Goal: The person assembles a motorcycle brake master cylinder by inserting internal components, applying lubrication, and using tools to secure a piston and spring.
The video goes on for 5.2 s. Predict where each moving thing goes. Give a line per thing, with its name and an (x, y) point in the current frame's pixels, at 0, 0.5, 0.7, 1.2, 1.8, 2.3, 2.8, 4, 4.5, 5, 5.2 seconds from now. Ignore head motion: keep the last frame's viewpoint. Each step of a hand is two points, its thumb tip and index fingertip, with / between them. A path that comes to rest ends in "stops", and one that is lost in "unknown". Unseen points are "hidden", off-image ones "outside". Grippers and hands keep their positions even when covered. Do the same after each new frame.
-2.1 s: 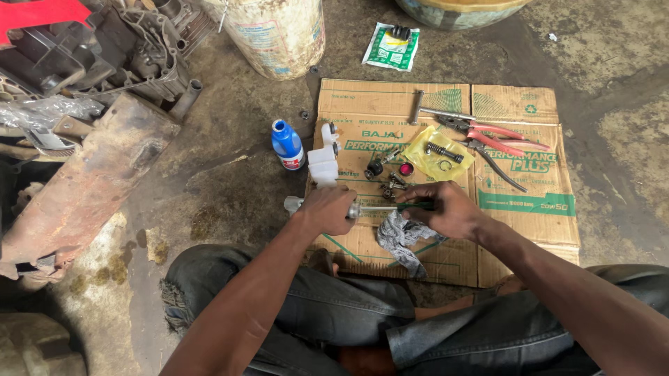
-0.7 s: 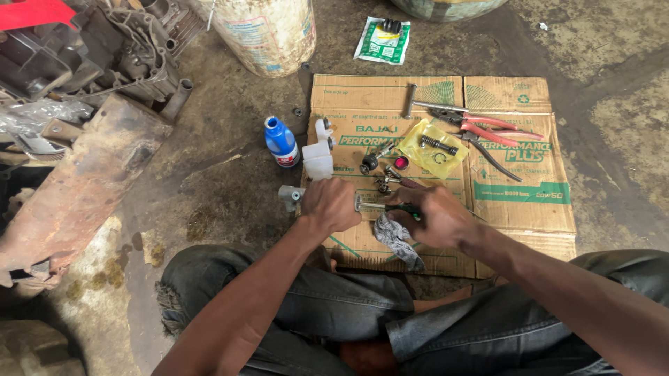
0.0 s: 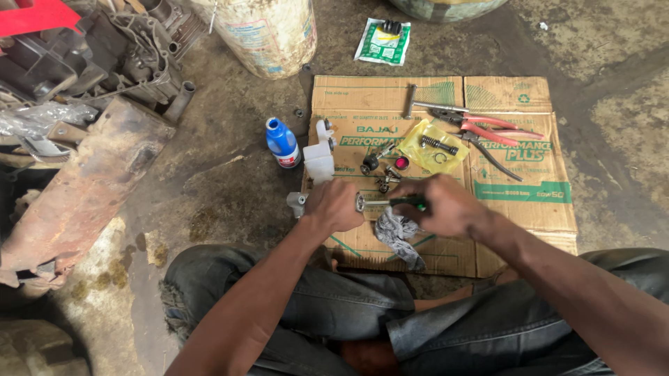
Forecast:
metal master cylinder body: (324, 203) (357, 199) (360, 200) (352, 190) (355, 190) (348, 191) (348, 197) stops
long green-handled screwdriver: (397, 203) (446, 174) (446, 177) (458, 199) stops
piston with coil spring: (440, 144) (440, 144) (440, 144) (440, 144) (440, 144) (441, 139) (382, 148) (380, 153) (381, 154) (386, 158) (385, 158)
left hand: (353, 212)/(346, 206) (376, 196)/(364, 200) (379, 197)/(365, 203) (369, 176)/(368, 181) (372, 182)/(361, 181) (371, 168)/(365, 168) (363, 143)/(365, 174) (359, 146)/(359, 175) (364, 147)/(366, 171) (369, 151)/(368, 175) (370, 155)/(371, 170)
right hand: (396, 212)/(388, 200) (462, 182)/(449, 169) (459, 185)/(448, 171) (457, 177)/(448, 171) (443, 151)/(447, 139) (452, 136)/(457, 141) (398, 146)/(392, 145) (403, 182)/(400, 165) (399, 170)/(385, 150) (401, 172)/(375, 154) (399, 173)/(378, 154)

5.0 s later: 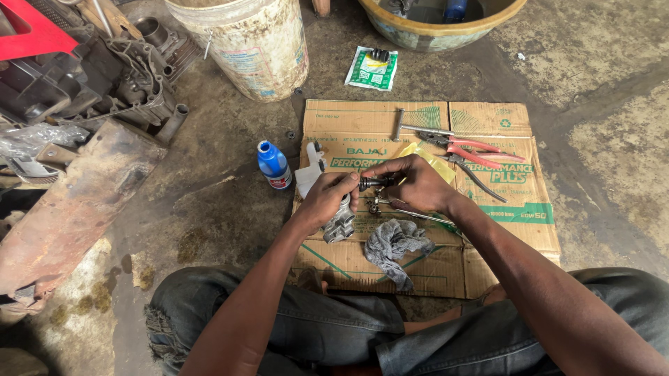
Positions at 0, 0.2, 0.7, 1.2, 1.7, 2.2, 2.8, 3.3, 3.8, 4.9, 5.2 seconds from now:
piston with coil spring: (374, 182) (374, 182) (364, 183) (366, 181) (370, 183) (369, 184) (369, 179) (364, 170) stops
left hand: (358, 173)/(357, 196) (358, 177)/(360, 191) (358, 188)/(359, 182) (359, 191)/(352, 184) (358, 182)/(353, 184) (355, 179)/(353, 183) (351, 176)/(354, 177) (356, 180)/(354, 172) (353, 176)/(353, 172) (344, 168)/(348, 173) (345, 169)/(348, 175)
right hand: (388, 193)/(364, 176) (387, 194)/(366, 176) (384, 200)/(372, 182) (393, 198)/(375, 194) (388, 206)/(389, 187) (400, 189)/(386, 180) (387, 192)/(381, 178) (388, 174)/(383, 176) (393, 184)/(381, 171) (404, 221)/(387, 210) (387, 248)/(379, 236)

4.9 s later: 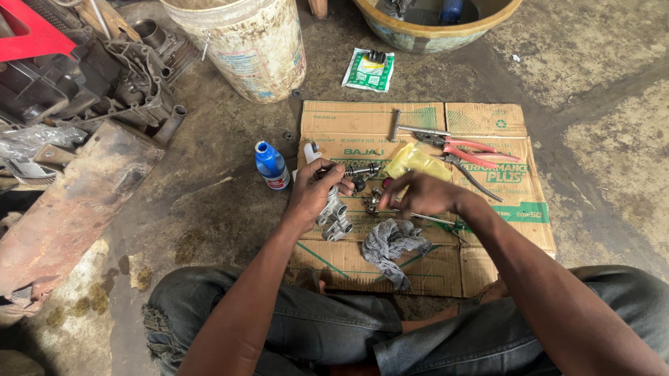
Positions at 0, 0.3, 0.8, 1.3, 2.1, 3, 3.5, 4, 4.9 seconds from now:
piston with coil spring: (359, 170) (358, 171) (359, 171) (359, 173) (361, 173) (370, 170) (349, 178) (345, 184) (347, 189)
grey cloth rag: (391, 245) (387, 252) (384, 264) (378, 259) (384, 257) stops
left hand: (341, 167)/(345, 172) (342, 168)/(345, 174) (342, 169)/(345, 174) (343, 169)/(346, 174) (345, 170)/(347, 175) (327, 153)/(360, 173) (327, 155)/(359, 170) (332, 156)/(365, 166) (332, 156)/(371, 167)
right hand: (401, 220)/(384, 209) (384, 247)/(376, 235) (381, 252)/(379, 247) (371, 259)/(375, 248) (378, 247)/(381, 245) (390, 156)/(383, 147) (354, 180)/(346, 158) (358, 187)/(348, 177) (350, 191)/(339, 182)

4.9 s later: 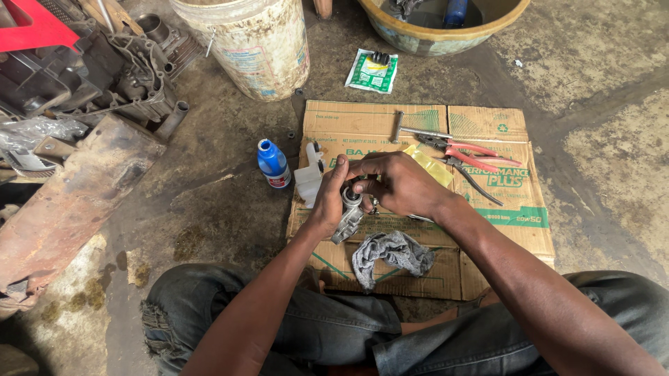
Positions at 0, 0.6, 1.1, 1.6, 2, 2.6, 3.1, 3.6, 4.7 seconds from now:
left hand: (338, 156)/(376, 167) (338, 155)/(373, 166) (349, 160)/(366, 176) (356, 170)/(366, 177) (351, 175)/(359, 168) (348, 179)/(352, 173) (347, 187)/(348, 179) (349, 187)/(349, 179) (366, 203)/(362, 182)
right hand: (355, 191)/(344, 182) (354, 196)/(349, 184) (355, 190)/(365, 183) (356, 194)/(360, 189) (372, 177)/(358, 180) (361, 182)/(362, 174) (359, 185)/(361, 179) (357, 185)/(363, 178) (399, 261)/(374, 245)

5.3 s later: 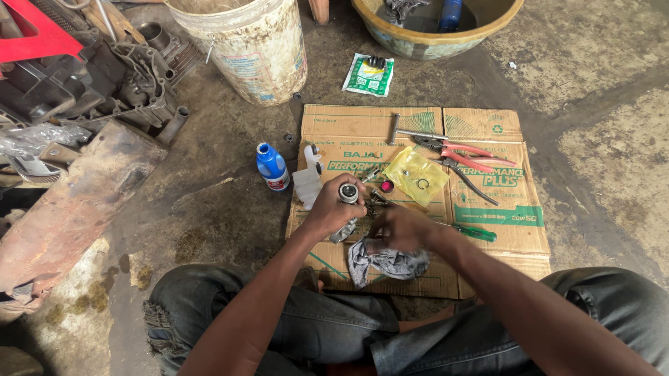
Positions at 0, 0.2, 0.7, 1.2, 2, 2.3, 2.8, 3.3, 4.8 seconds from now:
metal T-handle wrench: hidden hidden (408, 131) (406, 121) (382, 181) (383, 179) (384, 171) (374, 155) (375, 155)
left hand: (365, 211)/(363, 194) (371, 205)/(366, 199) (371, 201)/(366, 204) (371, 200)/(361, 206) (372, 187)/(358, 200) (371, 196)/(363, 191) (372, 203)/(365, 201) (377, 199)/(366, 207) (379, 199)/(361, 201)
right hand: (372, 251)/(372, 243) (396, 201)/(394, 187) (411, 138)/(414, 129) (406, 134)/(414, 112) (392, 184)/(390, 182) (391, 182)/(391, 185) (393, 184)/(387, 173) (393, 171)/(380, 164) (405, 172)/(381, 160)

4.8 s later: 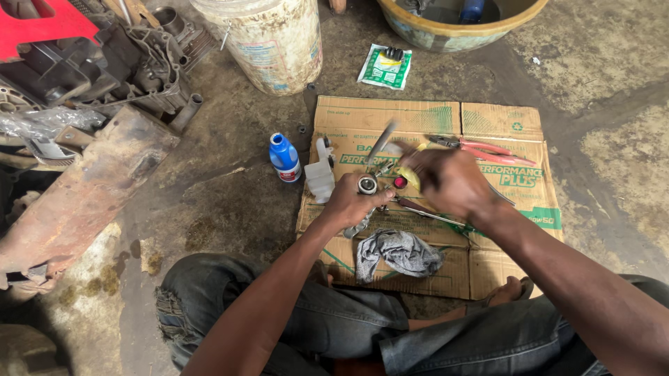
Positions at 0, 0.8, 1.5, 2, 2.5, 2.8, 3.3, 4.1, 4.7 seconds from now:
metal master cylinder body: (363, 203) (360, 203) (362, 204) (358, 200) (358, 200) (389, 207) (450, 170) (439, 178) (442, 178)
metal T-handle wrench: (396, 149) (392, 162) (398, 178) (508, 131) (528, 170) stops
white plastic fluid reservoir: (320, 173) (320, 173) (320, 173) (320, 173) (320, 173) (320, 173) (325, 161) (345, 175) (335, 171)
left hand: (393, 195)/(375, 196) (392, 194)/(374, 190) (394, 194)/(378, 193) (373, 201)/(364, 183) (370, 188)/(369, 176) (372, 174)/(383, 166) (338, 204)/(343, 170) (330, 122)/(349, 135) (313, 134)/(341, 162)
right hand: (423, 169)/(399, 155) (420, 181)/(401, 176) (395, 191)/(383, 169) (506, 145)/(510, 142) (460, 175)/(463, 162) (379, 187)/(376, 177) (444, 138)/(436, 154) (433, 154)/(422, 165) (431, 157)/(428, 164)

